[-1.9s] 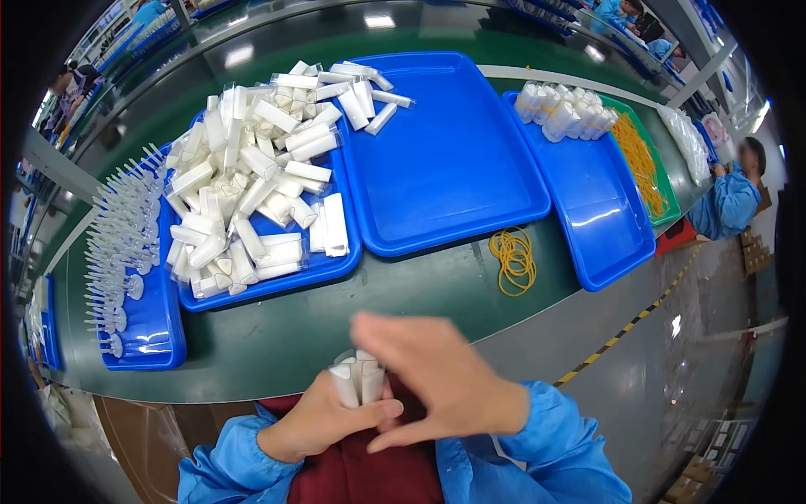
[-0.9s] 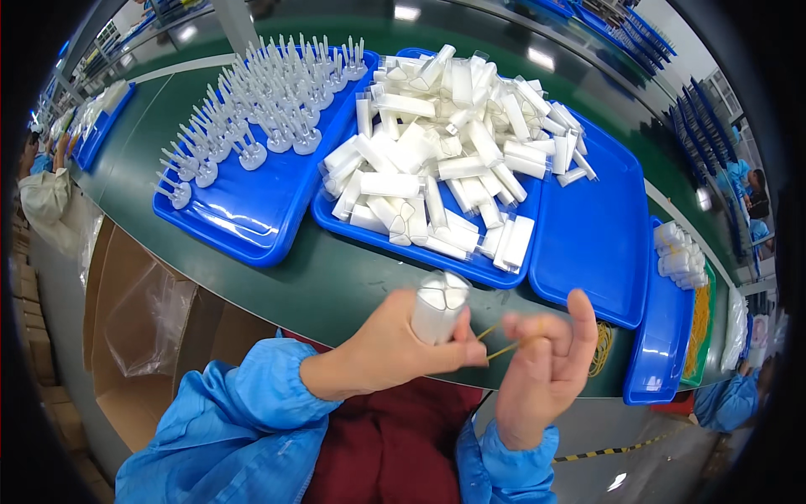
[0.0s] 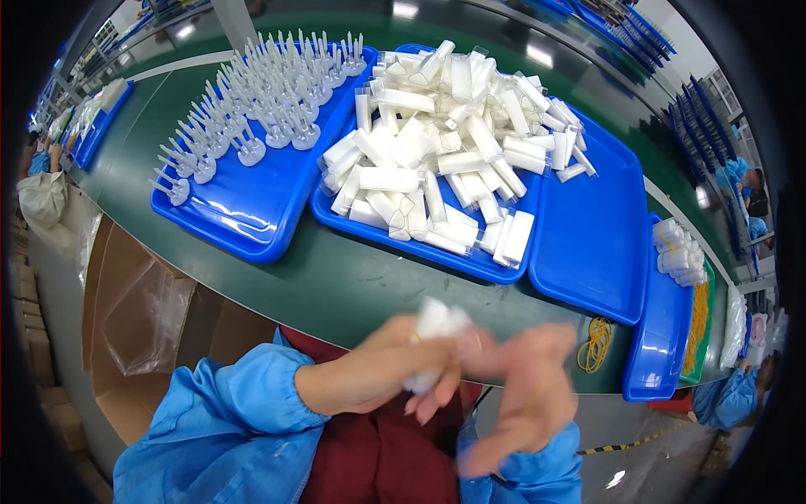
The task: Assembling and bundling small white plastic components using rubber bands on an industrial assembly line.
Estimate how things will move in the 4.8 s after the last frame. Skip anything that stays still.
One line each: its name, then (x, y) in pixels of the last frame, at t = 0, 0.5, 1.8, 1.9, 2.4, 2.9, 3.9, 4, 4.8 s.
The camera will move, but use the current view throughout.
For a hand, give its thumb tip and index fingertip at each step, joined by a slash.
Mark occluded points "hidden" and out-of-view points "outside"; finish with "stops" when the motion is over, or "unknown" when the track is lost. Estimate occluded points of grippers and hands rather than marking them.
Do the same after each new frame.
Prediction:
bundle of white plastic pieces: (435, 343) (474, 376) hidden hidden hidden hidden hidden hidden hidden
clear four-pronged holder: hidden hidden hidden hidden hidden (357, 260) (394, 318) (392, 311) (424, 335)
white plastic wedge piece: hidden hidden hidden hidden hidden (504, 275) (426, 300) (423, 293) (454, 315)
left hand: (464, 350)/(476, 336) (461, 368)/(501, 271) (267, 177)/(257, 161) (273, 170)/(268, 153) (246, 139)/(256, 119) (331, 294)/(350, 283) (378, 344)/(389, 342) (374, 337)/(385, 333) (399, 361)/(429, 354)
right hand: (479, 450)/(483, 324) (448, 378)/(477, 339) (450, 217)/(453, 178) (449, 213)/(448, 177) (484, 278)/(470, 237) (509, 266)/(515, 234) (481, 259)/(486, 224) (495, 229)/(499, 201) (535, 267)/(546, 216)

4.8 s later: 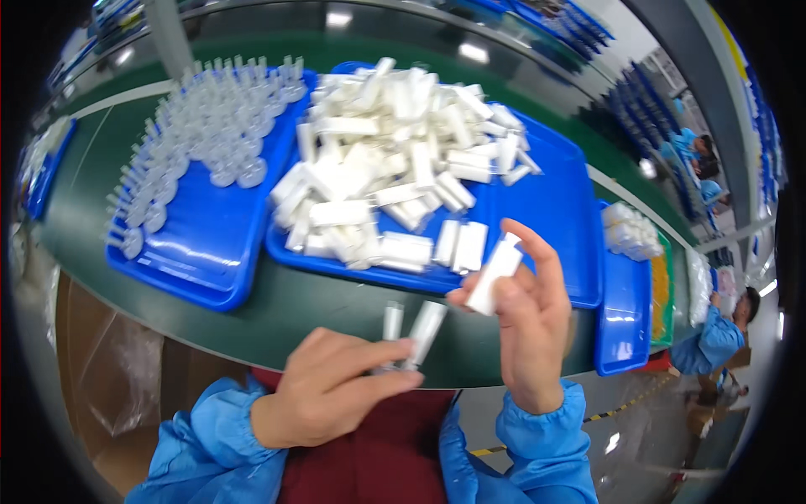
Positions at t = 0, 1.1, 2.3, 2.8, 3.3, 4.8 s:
clear four-pronged holder: (401, 357) (364, 335) (402, 371) (375, 361) (380, 346) (416, 390)
white plastic wedge piece: (426, 333) (367, 303) (392, 322) (349, 333) (359, 314) hidden
white plastic wedge piece: (494, 276) (381, 307) (413, 354) (371, 336) (375, 320) hidden
white plastic wedge piece: hidden hidden (452, 325) (387, 334) (394, 322) (412, 350)
white plastic wedge piece: hidden hidden hidden hidden (440, 227) (439, 363)
left hand: (381, 384)/(409, 374) (366, 356)/(367, 345) (383, 399)/(402, 378) (363, 389)/(381, 370) (370, 368)/(384, 359) (394, 410)/(417, 406)
right hand: (498, 280)/(502, 226) (415, 211)/(408, 175) (456, 324)/(453, 275) (444, 223)/(441, 206) (439, 262)/(442, 218) (429, 371)/(448, 318)

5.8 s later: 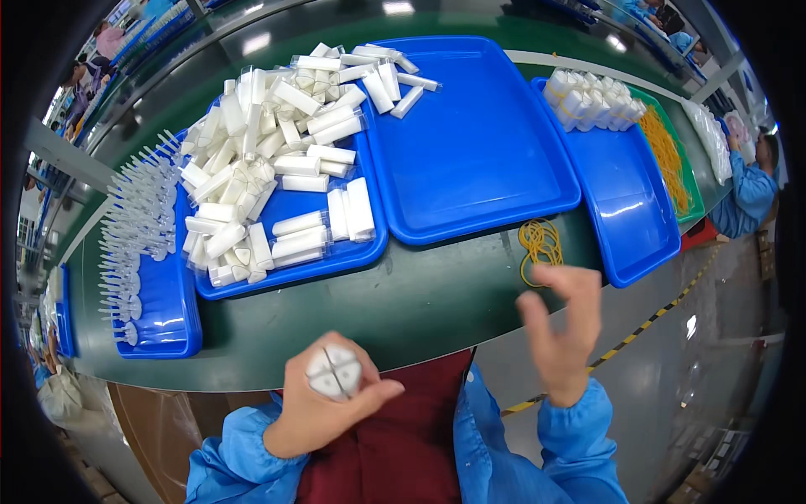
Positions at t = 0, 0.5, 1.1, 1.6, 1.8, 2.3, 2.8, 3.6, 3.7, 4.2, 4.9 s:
clear four-pronged holder: (334, 375) (326, 357) (361, 323) (235, 288) hidden hidden hidden (324, 365) (333, 367) (641, 154) hidden
yellow rubber band: hidden (495, 239) (374, 341) hidden hidden hidden hidden (328, 366) (342, 370) (644, 155) hidden
left hand: (400, 398)/(378, 368) (381, 350)/(356, 331) (389, 349)/(381, 324) (256, 298)/(265, 273) (425, 398)/(398, 331) (398, 352)/(388, 307) (418, 359)/(337, 249) (286, 288)/(353, 277) (297, 294)/(363, 267) (277, 309)/(266, 267) (160, 318)/(151, 308)
right hand: (508, 310)/(527, 273) (519, 244)/(521, 241) (440, 425)/(333, 333) (460, 325)/(384, 281) (406, 217)/(408, 149) (452, 348)/(421, 288) (352, 361)/(358, 265) (332, 383)/(332, 341) (350, 384)/(353, 334) (647, 145)/(662, 139) (659, 120)/(667, 109)

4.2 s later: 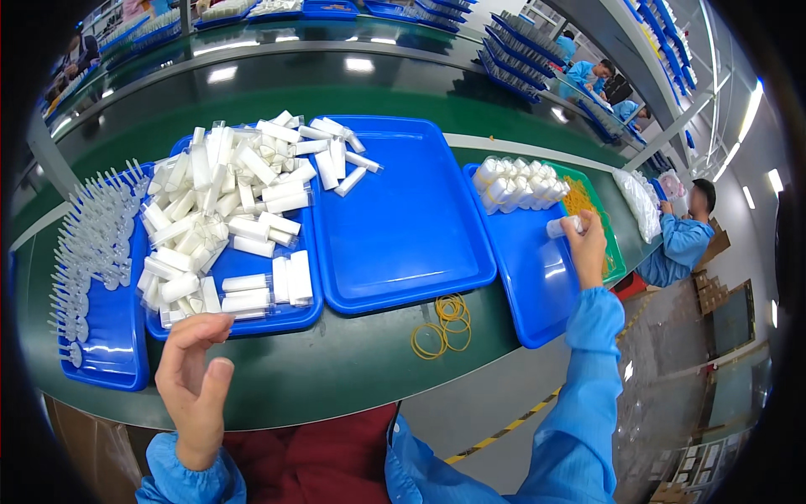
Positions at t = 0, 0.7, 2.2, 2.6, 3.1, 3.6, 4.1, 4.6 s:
clear four-pronged holder: hidden hidden (271, 391) (274, 394) (179, 376) (228, 374) (235, 366) (284, 404)
white plastic wedge piece: hidden hidden (314, 324) (308, 349) (186, 359) (234, 355) (243, 345) (296, 391)
white plastic wedge piece: hidden hidden hidden hidden hidden hidden (285, 289) (314, 356)
left hand: (226, 360)/(215, 320) (105, 349)/(98, 337) (269, 422)/(277, 413) (278, 427)/(279, 415) (199, 400)/(182, 397) (238, 396)/(222, 385) (247, 392)/(236, 376) (286, 436)/(289, 424)
right hand: (565, 219)/(581, 212) (581, 193)/(590, 182) (315, 317)/(311, 303) (306, 327)/(307, 301) (206, 322)/(175, 282) (260, 298)/(242, 257) (276, 307)/(272, 280) (302, 299)/(314, 324)

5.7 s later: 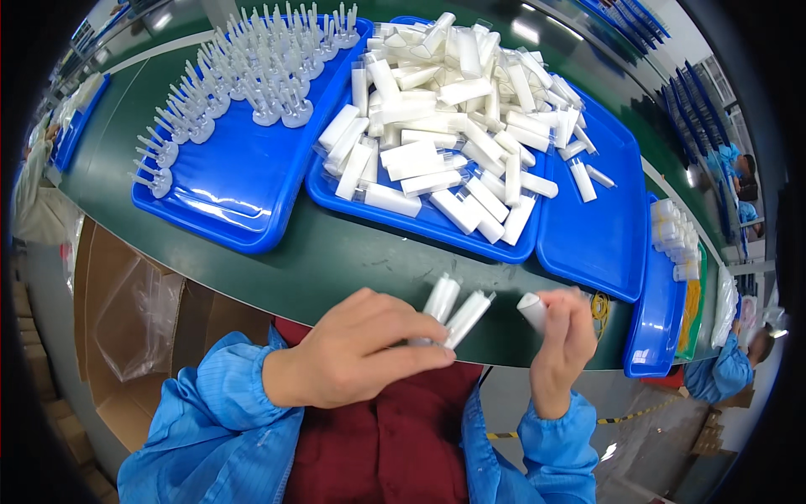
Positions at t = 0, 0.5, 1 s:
clear four-pronged holder: (435, 340) (453, 368) (458, 370)
white plastic wedge piece: (440, 302) (456, 333) (463, 336)
white plastic wedge piece: (466, 319) (482, 354) (483, 361)
white plastic wedge piece: (534, 311) (524, 333) (512, 349)
left hand: (416, 358)/(446, 356) (430, 399)/(462, 386) (432, 402)/(465, 390)
right hand: (540, 303)/(533, 300) (513, 294)/(515, 313) (492, 314)/(504, 330)

